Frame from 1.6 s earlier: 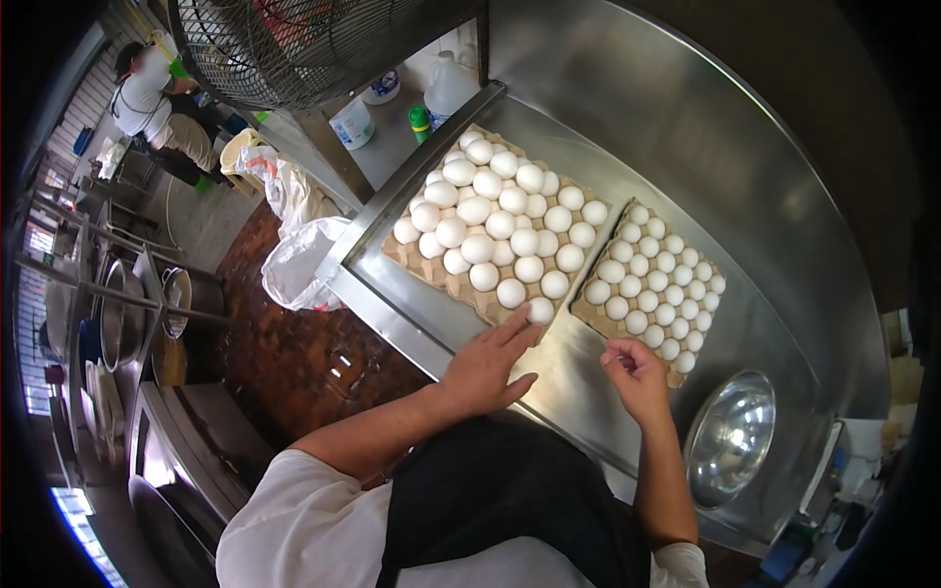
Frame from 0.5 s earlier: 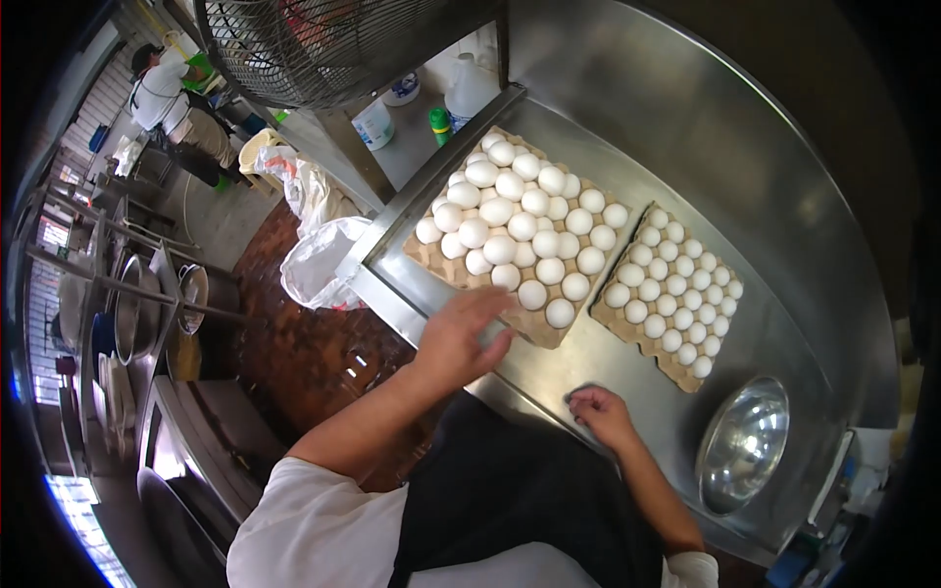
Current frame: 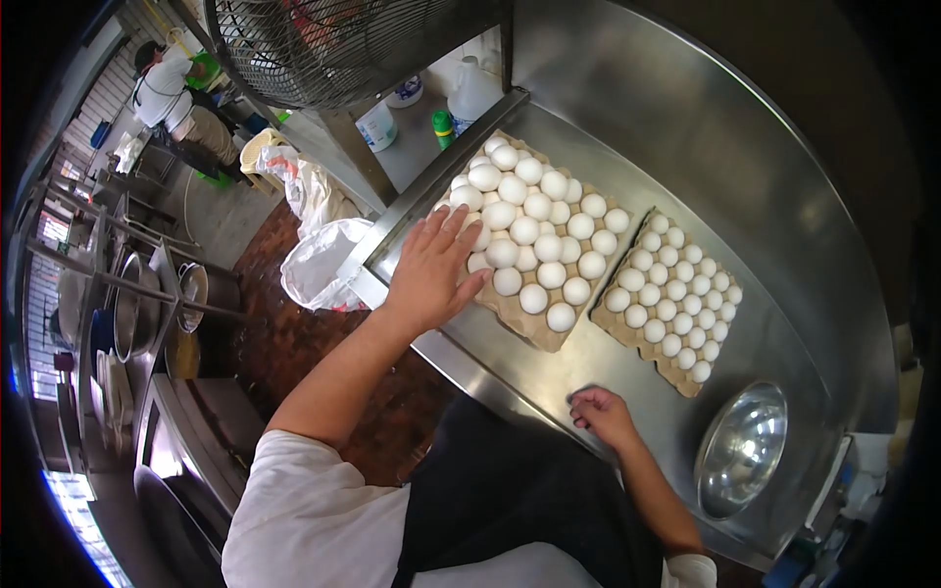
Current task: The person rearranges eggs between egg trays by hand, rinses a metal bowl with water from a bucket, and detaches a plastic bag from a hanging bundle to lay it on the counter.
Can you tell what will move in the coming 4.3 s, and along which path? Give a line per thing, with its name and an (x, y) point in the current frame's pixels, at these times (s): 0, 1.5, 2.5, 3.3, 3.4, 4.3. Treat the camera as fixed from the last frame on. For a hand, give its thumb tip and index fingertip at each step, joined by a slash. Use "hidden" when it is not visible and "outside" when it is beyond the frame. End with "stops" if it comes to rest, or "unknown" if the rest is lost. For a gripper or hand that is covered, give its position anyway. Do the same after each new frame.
left hand: (485, 275)/(475, 228) (529, 189)/(533, 162) (499, 260)/(533, 226) (498, 262)/(533, 226) (500, 261)/(531, 225) (516, 261)/(539, 225)
right hand: (574, 405)/(572, 403) (576, 403)/(573, 404) (576, 402)/(575, 403) (576, 402)/(574, 404) (574, 401)/(574, 402) (624, 305)/(623, 294)

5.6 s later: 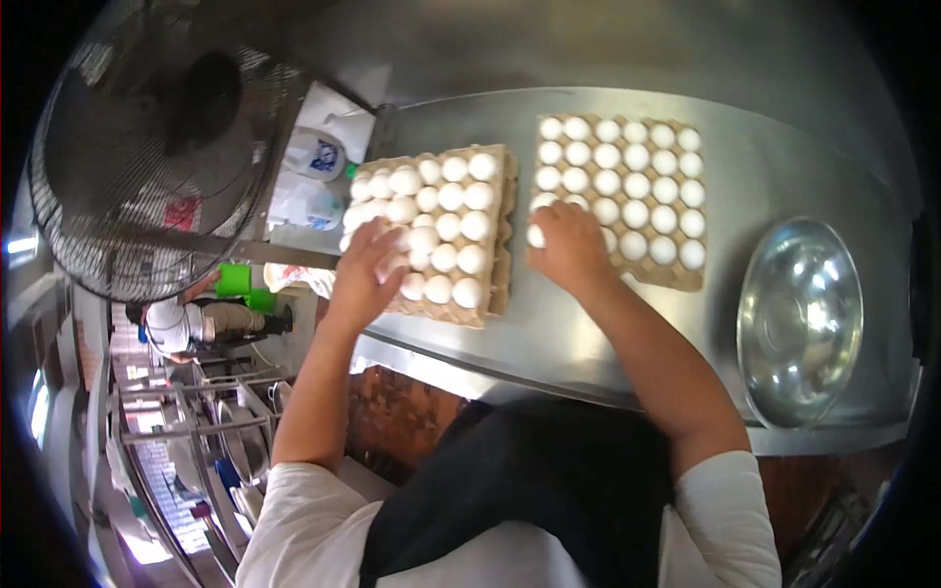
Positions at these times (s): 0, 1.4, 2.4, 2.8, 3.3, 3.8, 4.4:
white egg: (538, 235) (406, 273) hidden hidden (418, 270) stops
white egg: (543, 204) (543, 204) (543, 204) (543, 204) (543, 204) (540, 200) (409, 195)
white egg: (569, 239) (569, 239) (569, 239) (569, 239) (568, 240) (566, 242) (540, 210)
left hand: (400, 271)/(399, 233) (401, 274)/(390, 235) (451, 285)/(429, 241) (450, 287)/(428, 243) (526, 287)/(524, 263) (552, 211)/(551, 203) (412, 216)/(393, 192)
right hand: (543, 241)/(540, 227) (415, 290)/(411, 259) (530, 310)/(534, 289) (536, 306)/(541, 286) (556, 259)/(557, 234) (564, 252)/(565, 228) (530, 226)/(544, 198)

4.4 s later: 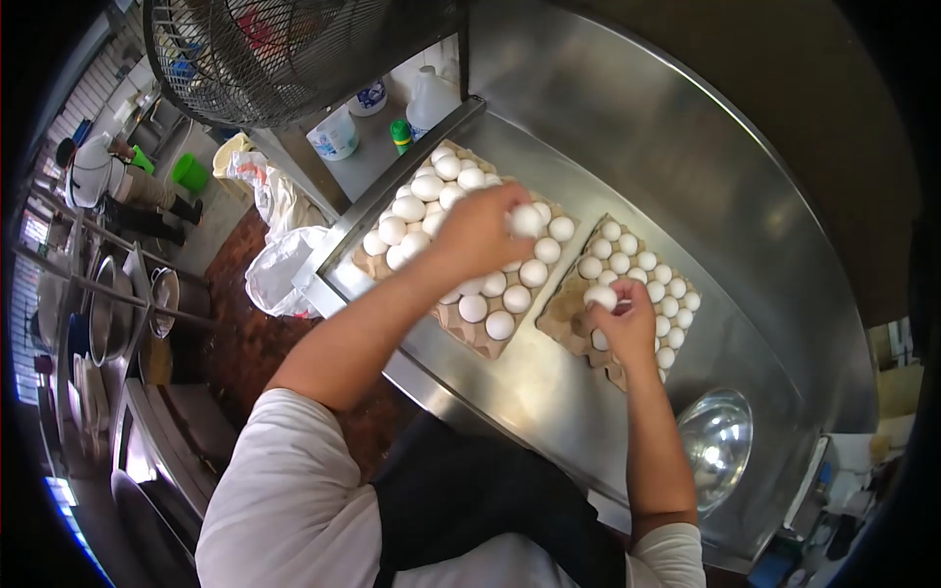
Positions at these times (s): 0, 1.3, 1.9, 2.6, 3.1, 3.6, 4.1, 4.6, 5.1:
white egg: (525, 220) (494, 194) stops
white egg: (600, 298) (529, 206) stops
white egg: (593, 302) (593, 302) (593, 302) (593, 302) (624, 309) (655, 316) (621, 268) (558, 225) (550, 222)
white egg: (590, 268) (590, 268) (590, 268) (590, 268) (590, 268) (599, 259) (561, 249) (513, 223) (507, 230)
left hand: (527, 243)/(522, 211) (503, 246)/(505, 223) (539, 383)/(548, 357) (536, 443)/(545, 423) (587, 325)/(593, 309) (603, 289)/(610, 279) (558, 266)/(563, 236) (527, 257)/(537, 235) (542, 336)/(555, 299)
right hand: (590, 306)/(609, 292) (518, 217)/(533, 201) (578, 260)/(583, 243) (625, 323)/(631, 310) (594, 313)/(601, 295) (650, 324)/(659, 319) (616, 275)/(625, 265) (556, 241)/(564, 216) (551, 237)/(555, 204)

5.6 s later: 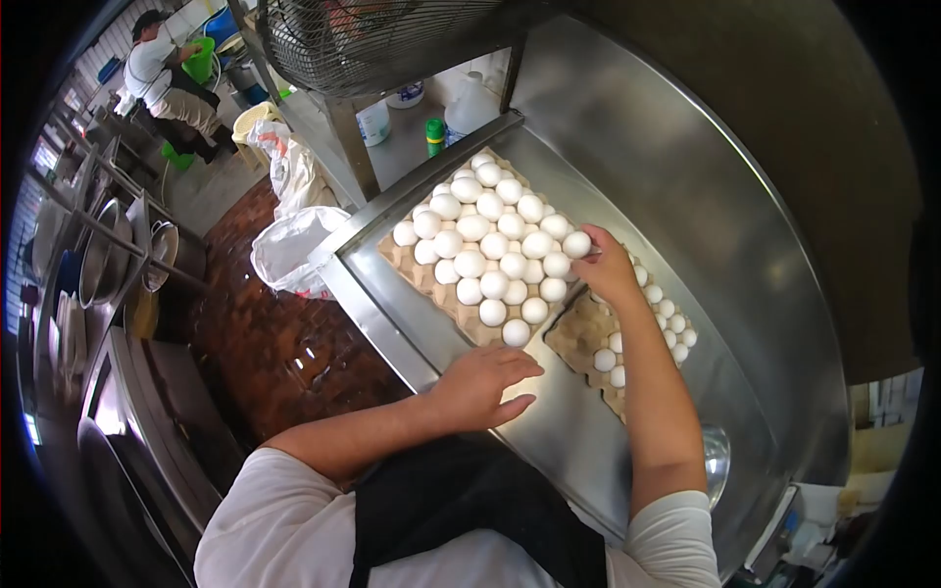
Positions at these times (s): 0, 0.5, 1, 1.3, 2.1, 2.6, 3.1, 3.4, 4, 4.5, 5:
white egg: (604, 359) (604, 359) (604, 359) (603, 358) (657, 351) (553, 295) (538, 286) stops
white egg: hidden hidden hidden (611, 298) (624, 300) (519, 318) (516, 308) stops
left hand: (528, 399)/(538, 373) (520, 413)/(530, 387) (584, 372)/(589, 356) (614, 311)/(614, 301) (625, 334)/(636, 307) (514, 336)/(520, 307) (503, 330)/(522, 305) (510, 340)/(529, 315) (506, 427)/(519, 406) (490, 429)/(501, 409) (492, 426)/(502, 405)
right hand: (573, 265)/(583, 229) (581, 261)/(595, 227) (619, 355)/(626, 339) (600, 373)/(610, 350) (657, 356)/(664, 344) (548, 314)/(562, 287) (545, 311)/(550, 279) (555, 336)/(566, 306) (540, 398)/(547, 381) (522, 393)/(527, 376) (528, 388)/(533, 371)

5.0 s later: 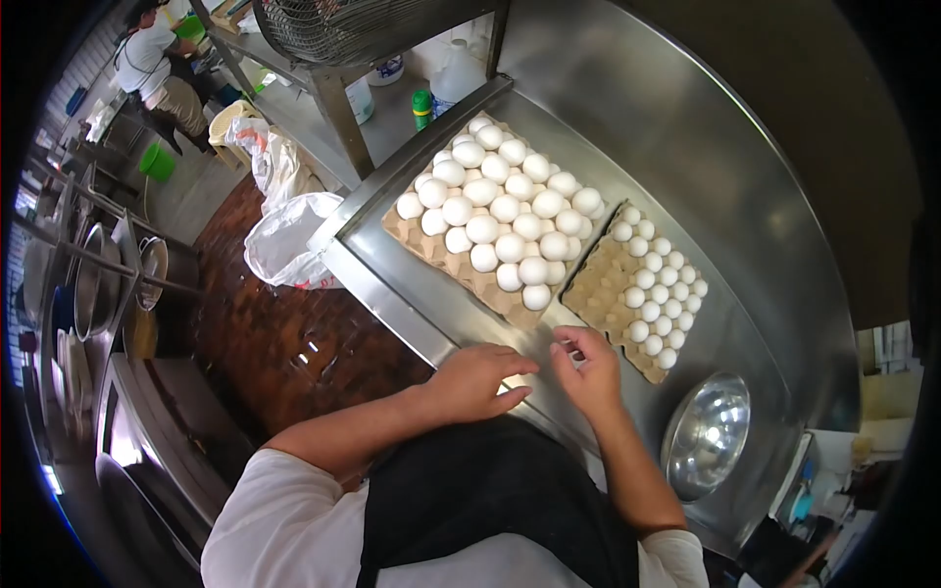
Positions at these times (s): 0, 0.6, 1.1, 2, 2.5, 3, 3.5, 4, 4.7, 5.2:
left hand: (526, 395)/(533, 372) (518, 387)/(524, 365) (513, 377)/(519, 355) (486, 371)/(487, 350) (492, 374)/(494, 352) unknown
right hand: (557, 351)/(560, 333) (526, 313)/(525, 283) (526, 293)/(527, 263) (491, 152)/(511, 122) (531, 177)/(550, 149) (580, 178)/(594, 156) (556, 253)/(570, 224) (506, 247)/(525, 213) (495, 172)/(519, 136) (571, 235)/(583, 214)

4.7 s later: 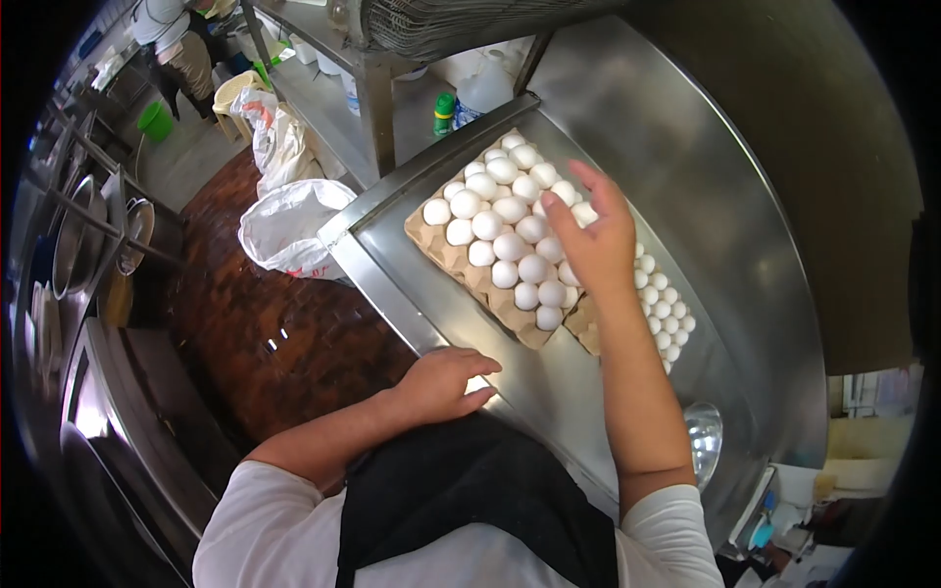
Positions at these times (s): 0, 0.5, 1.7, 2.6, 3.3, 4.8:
left hand: (492, 394)/(495, 372) (473, 259)/(487, 194) (596, 442)/(628, 413) (623, 488)/(638, 474) (622, 488)/(635, 474) (610, 473)/(627, 459)
right hand: (549, 199)/(572, 168) (600, 266)/(610, 248) (670, 422)/(681, 411) (706, 490)/(709, 478) (700, 488)/(707, 476) outside

